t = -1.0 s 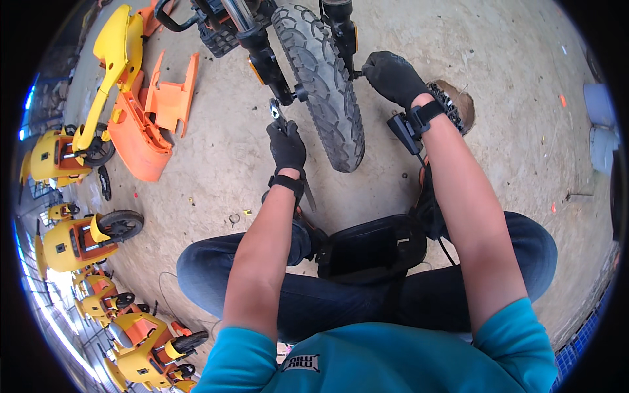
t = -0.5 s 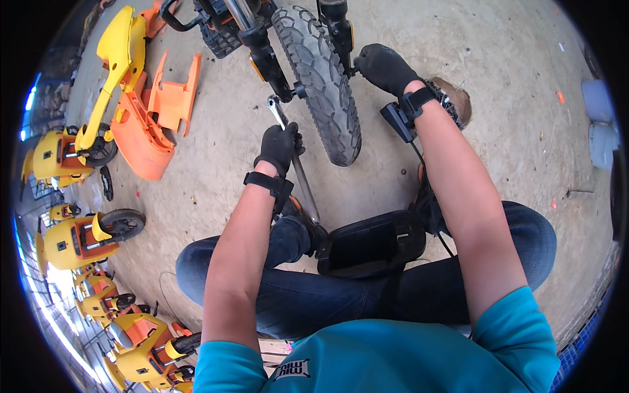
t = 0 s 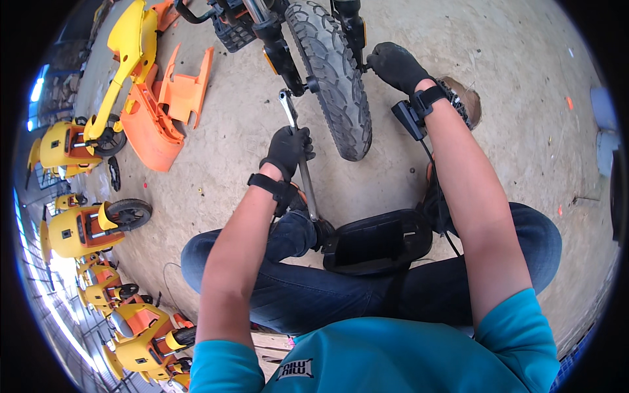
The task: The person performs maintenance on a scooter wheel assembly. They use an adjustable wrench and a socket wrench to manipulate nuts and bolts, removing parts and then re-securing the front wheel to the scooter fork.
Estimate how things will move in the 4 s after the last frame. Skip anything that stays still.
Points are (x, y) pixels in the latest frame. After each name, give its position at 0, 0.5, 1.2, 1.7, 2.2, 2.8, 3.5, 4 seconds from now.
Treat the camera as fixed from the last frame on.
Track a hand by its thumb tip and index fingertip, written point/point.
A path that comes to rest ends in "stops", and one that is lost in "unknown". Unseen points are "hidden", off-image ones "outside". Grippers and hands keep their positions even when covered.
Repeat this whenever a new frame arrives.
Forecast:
adjustable wrench: (300, 152) (301, 150) (302, 152) (298, 149) (300, 137) (298, 134) (302, 132) (303, 138)

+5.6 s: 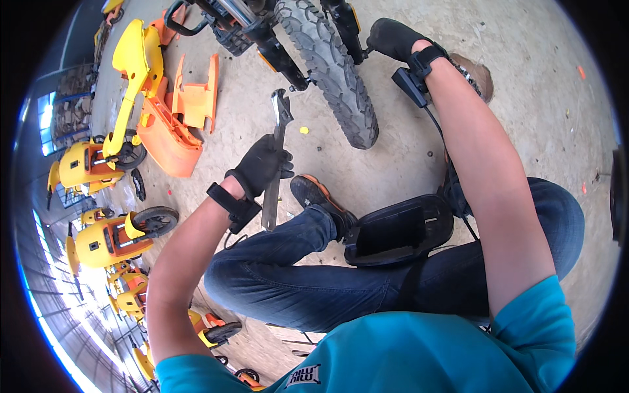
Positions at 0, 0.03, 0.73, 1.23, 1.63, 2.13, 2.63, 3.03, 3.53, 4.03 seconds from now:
adjustable wrench: (276, 155) (277, 154) (274, 146) (259, 135) (253, 126) (269, 138) (297, 145) (310, 144) (311, 128) (317, 127)
left hand: (286, 152)/(286, 145) (288, 151)/(288, 144) (288, 139)/(289, 131) (277, 124)/(280, 124) (272, 116)/(278, 115) (289, 125)/(288, 122) (305, 143)/(297, 136) (319, 149)/(304, 130) (330, 130)/(322, 124) (332, 131)/(333, 130)

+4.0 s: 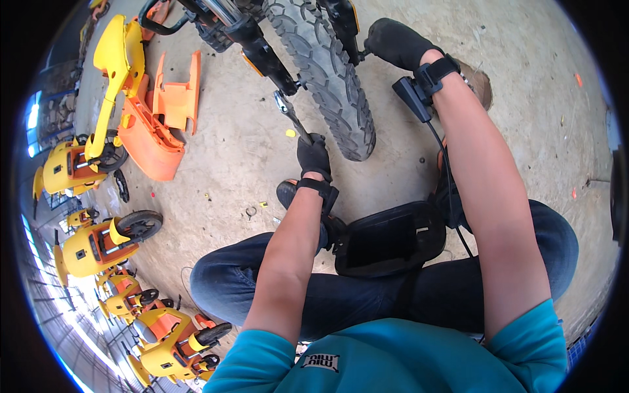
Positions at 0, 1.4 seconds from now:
adjustable wrench: (303, 133) (231, 152)
left hand: (319, 136)/(320, 136) (240, 160)/(240, 163)

